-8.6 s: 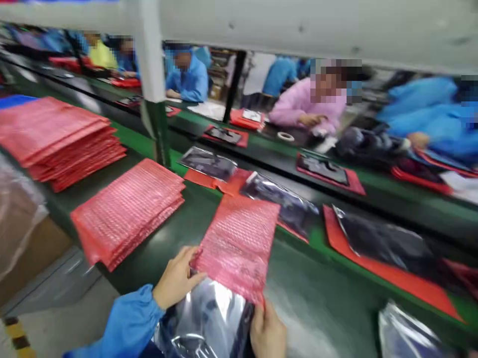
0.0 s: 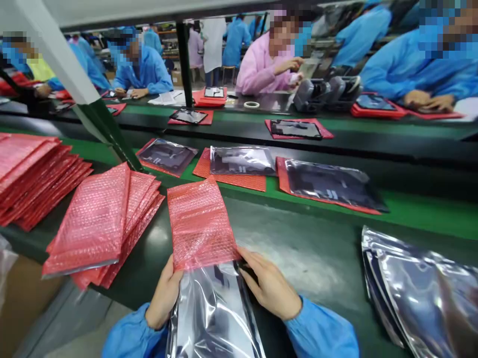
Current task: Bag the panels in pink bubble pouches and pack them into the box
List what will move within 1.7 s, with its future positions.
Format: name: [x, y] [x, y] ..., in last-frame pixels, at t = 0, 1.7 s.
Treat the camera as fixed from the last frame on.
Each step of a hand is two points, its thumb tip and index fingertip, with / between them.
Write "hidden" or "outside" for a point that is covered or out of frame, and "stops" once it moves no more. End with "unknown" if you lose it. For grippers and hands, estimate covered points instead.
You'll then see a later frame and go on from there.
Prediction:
pink bubble pouch: [200, 223] [226, 262]
panel in silver antistatic bag: [213, 313] [209, 338]
left hand: [185, 263]/[186, 253] [176, 285]/[183, 283]
right hand: [241, 263]/[232, 245] [258, 341]/[252, 347]

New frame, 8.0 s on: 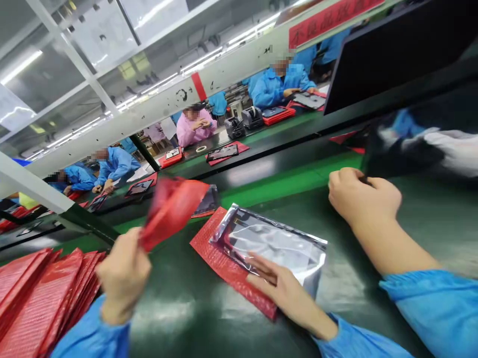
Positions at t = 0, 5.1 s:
pink bubble pouch: [172, 209] [162, 268]
left hand: [137, 248]/[146, 235] [163, 323]/[164, 310]

